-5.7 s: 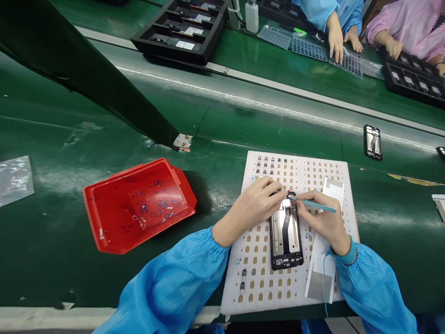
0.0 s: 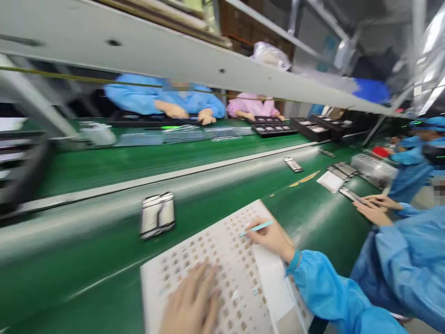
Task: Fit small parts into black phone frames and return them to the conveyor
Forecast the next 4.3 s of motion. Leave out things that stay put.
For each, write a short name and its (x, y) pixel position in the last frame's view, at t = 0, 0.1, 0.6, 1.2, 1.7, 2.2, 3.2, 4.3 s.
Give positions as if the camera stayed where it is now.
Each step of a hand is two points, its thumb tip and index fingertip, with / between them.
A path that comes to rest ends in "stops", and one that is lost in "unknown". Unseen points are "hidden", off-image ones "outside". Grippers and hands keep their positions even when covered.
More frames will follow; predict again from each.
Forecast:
teal tweezers: (257, 228) (263, 226) (269, 221) (266, 225) (266, 229) (265, 229) (259, 231) (216, 240)
left hand: (210, 294)/(217, 269) (212, 294)/(220, 268) (216, 293)/(222, 270) (208, 299)/(220, 285) (226, 298)/(230, 286) (221, 294)/(222, 289) (200, 294)/(201, 268) (200, 294)/(203, 273)
right hand: (244, 233)/(249, 233) (246, 234)/(250, 232) (254, 225)/(256, 222) (252, 230)/(253, 226) (253, 239)/(253, 234) (252, 239)/(253, 232) (245, 242)/(246, 236) (193, 254)/(207, 247)

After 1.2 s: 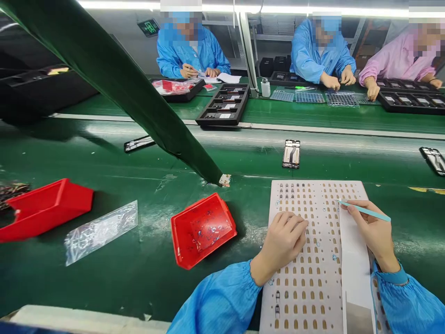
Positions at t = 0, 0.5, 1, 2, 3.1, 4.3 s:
teal tweezers: (366, 212) (360, 215) (360, 214) (363, 213) (317, 194) (318, 194)
left hand: (301, 229)/(309, 227) (308, 239)/(311, 233) (305, 232)/(305, 230) (293, 221)/(298, 206) (295, 221)/(299, 210) (294, 221)/(299, 211)
right hand: (348, 206)/(347, 204) (344, 214)/(342, 209) (344, 213)/(343, 208) (344, 213)/(343, 208) (302, 193)/(307, 194) (302, 192)/(306, 193)

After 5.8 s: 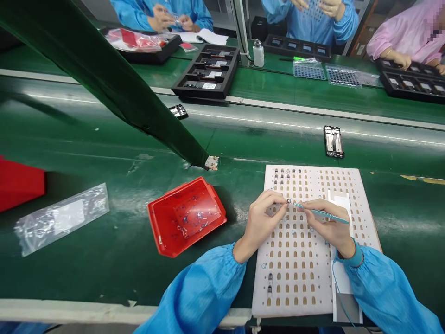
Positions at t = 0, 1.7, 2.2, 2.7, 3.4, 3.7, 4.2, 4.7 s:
teal tweezers: (323, 214) (323, 207) (329, 204) (337, 201) (319, 225) (316, 224) (316, 224) (321, 217)
black phone frame: (177, 112) (177, 112) (213, 188) (250, 267) (297, 259) stops
tiny dark component: (289, 203) (297, 196) (299, 193) (301, 190) (287, 220) (286, 221) (289, 220) hidden
right hand: (306, 210)/(301, 209) (312, 210)/(311, 204) unknown

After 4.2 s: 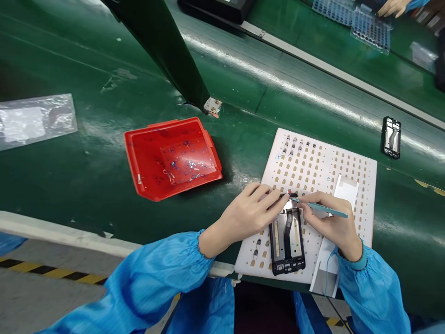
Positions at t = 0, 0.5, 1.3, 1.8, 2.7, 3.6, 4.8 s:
teal tweezers: (321, 208) (328, 202) (408, 201) (377, 196) (379, 198) (322, 197) (323, 203)
left hand: (275, 205)/(291, 199) (271, 205)/(287, 199) (268, 206)/(286, 199) (326, 203)/(340, 197) (327, 204)/(340, 197) (279, 197)/(286, 195) (278, 199)/(288, 196)
right hand: (305, 204)/(300, 204) (309, 202)/(307, 201) (384, 188)/(380, 187) (364, 188)/(358, 190) (365, 189)/(360, 190) (303, 198)/(302, 196) (304, 202)/(301, 201)

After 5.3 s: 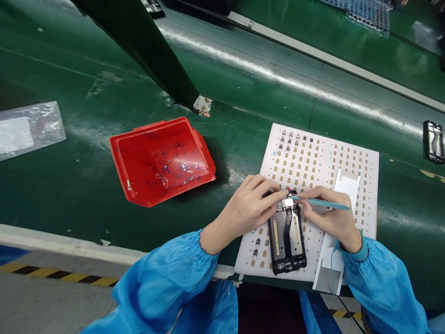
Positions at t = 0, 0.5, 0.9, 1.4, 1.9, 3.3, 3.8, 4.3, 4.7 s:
teal tweezers: (322, 203) (320, 210) (319, 209) (318, 210) (311, 208) (360, 175) (350, 173) (362, 180) (364, 181)
black phone frame: (286, 233) (286, 233) (287, 232) (286, 237) (283, 224) hidden hidden (285, 225) (287, 229)
right hand: (304, 201)/(299, 201) (302, 203)/(297, 204) (303, 204)/(296, 205) (302, 205)/(295, 205) (301, 205)/(292, 207) (353, 174)/(343, 168) (339, 173)/(334, 167) (349, 175)/(342, 174) (351, 177)/(343, 174)

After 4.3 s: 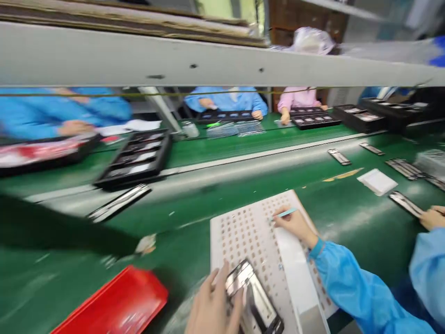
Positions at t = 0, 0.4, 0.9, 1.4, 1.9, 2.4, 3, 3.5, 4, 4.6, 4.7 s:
teal tweezers: (284, 213) (285, 213) (286, 213) (289, 212) (290, 215) (291, 218) (289, 209) (274, 228) (238, 219) stops
black phone frame: (254, 301) (256, 305) (247, 306) (178, 198) (169, 203) stops
black phone frame: (120, 203) (120, 203) (120, 203) (120, 203) (151, 190) (174, 207) (229, 248) (223, 303) (192, 308) (190, 304) (191, 304)
left hand: (232, 291)/(227, 268) (278, 303)/(240, 268) (261, 330)/(235, 272) (192, 207)/(177, 188) (162, 192)/(153, 189) unknown
right hand: (269, 219)/(274, 218) (271, 219)/(276, 217) (272, 218)/(276, 216) (275, 216)/(278, 215) (276, 220)/(278, 220) (278, 223)/(279, 224) (275, 212)/(278, 211) (257, 236)/(258, 231) (223, 226)/(234, 223) stops

